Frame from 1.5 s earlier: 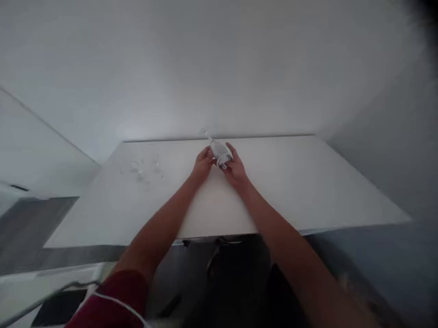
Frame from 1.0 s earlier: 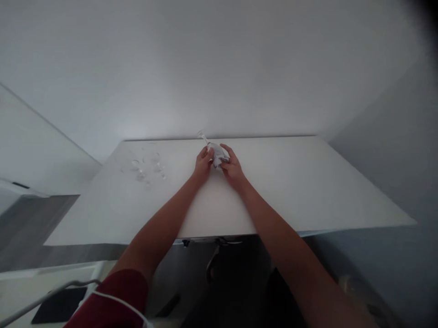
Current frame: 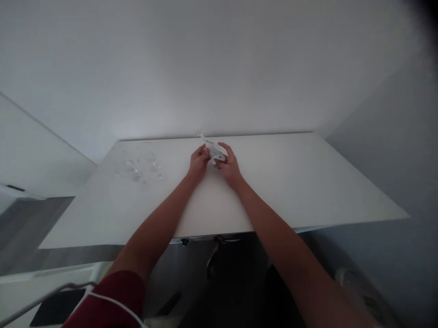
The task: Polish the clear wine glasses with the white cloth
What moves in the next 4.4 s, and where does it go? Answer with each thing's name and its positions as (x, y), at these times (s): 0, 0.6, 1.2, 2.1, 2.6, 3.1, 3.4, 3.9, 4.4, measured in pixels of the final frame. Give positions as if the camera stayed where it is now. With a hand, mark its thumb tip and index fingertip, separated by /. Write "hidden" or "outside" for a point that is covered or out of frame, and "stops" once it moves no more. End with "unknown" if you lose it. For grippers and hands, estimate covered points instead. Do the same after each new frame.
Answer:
clear wine glass: (210, 148) (208, 147) (208, 146) (221, 167) (211, 155) (201, 152) (203, 154) (202, 152) (207, 151)
white cloth: (216, 155) (216, 155) (216, 154) (234, 157) (233, 152) (218, 156) (212, 166) (216, 170) (241, 154)
left hand: (209, 147)/(210, 144) (209, 146)/(211, 146) (210, 147)/(212, 143) (224, 165)/(227, 165) (220, 155)/(219, 152) (210, 147)/(207, 151) (212, 149)/(212, 151) (208, 146)/(209, 151) (204, 140)/(215, 147)
right hand: (213, 161)/(218, 143) (214, 161)/(218, 143) (218, 158)/(221, 144) (236, 149)/(239, 149) (239, 147)/(242, 147) (231, 148)/(227, 149) (220, 155)/(224, 160) (218, 160)/(218, 161) (257, 145)/(254, 143)

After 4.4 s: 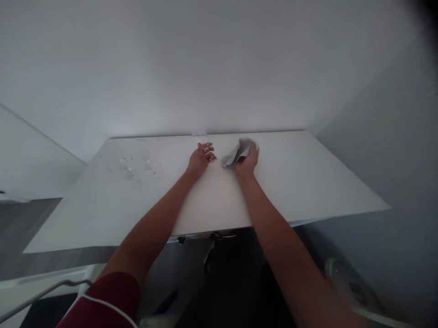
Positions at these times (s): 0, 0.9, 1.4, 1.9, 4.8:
clear wine glass: (204, 149) (219, 157) stops
white cloth: (237, 152) (225, 150) (223, 153) hidden (227, 154)
left hand: (200, 137)/(211, 145) (225, 160)/(217, 169) (224, 160)/(216, 169) (222, 156)/(216, 168) (216, 156)/(215, 164)
right hand: (253, 142)/(250, 141) (222, 151)/(225, 146) (221, 150)/(224, 147) unknown

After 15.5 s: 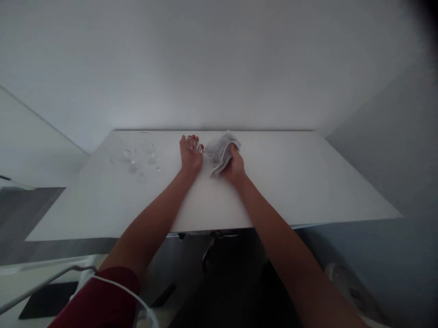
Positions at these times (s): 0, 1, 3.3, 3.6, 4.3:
clear wine glass: (202, 149) (207, 156) (216, 151) stops
white cloth: (222, 153) (212, 177) (226, 164) (229, 161) (236, 153)
left hand: (184, 133)/(190, 136) (197, 131)/(208, 138) (218, 159)/(211, 141) (213, 157)/(210, 141) (212, 156)/(208, 142)
right hand: (229, 141)/(220, 143) (203, 182)/(207, 177) (228, 145)/(229, 153) unknown

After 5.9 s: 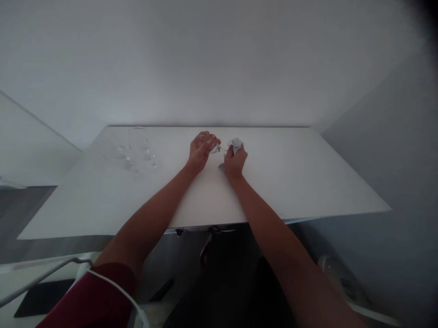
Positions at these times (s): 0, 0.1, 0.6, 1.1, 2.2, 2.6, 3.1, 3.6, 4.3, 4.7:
clear wine glass: (214, 146) (214, 146) (214, 148) (215, 147) (207, 146) (201, 141) (208, 143) (268, 141) (273, 141) (273, 142)
white cloth: (234, 149) (234, 148) (230, 151) (225, 159) (230, 152) (232, 150) (221, 150) (256, 149) stops
left hand: (212, 140)/(209, 137) (211, 139)/(210, 138) (208, 134)/(209, 141) (219, 148)/(211, 139) (199, 133)/(202, 135) (191, 131)/(193, 135) (212, 138)/(206, 135) (211, 134)/(214, 138) (212, 137)/(206, 150) (207, 136)/(197, 150)

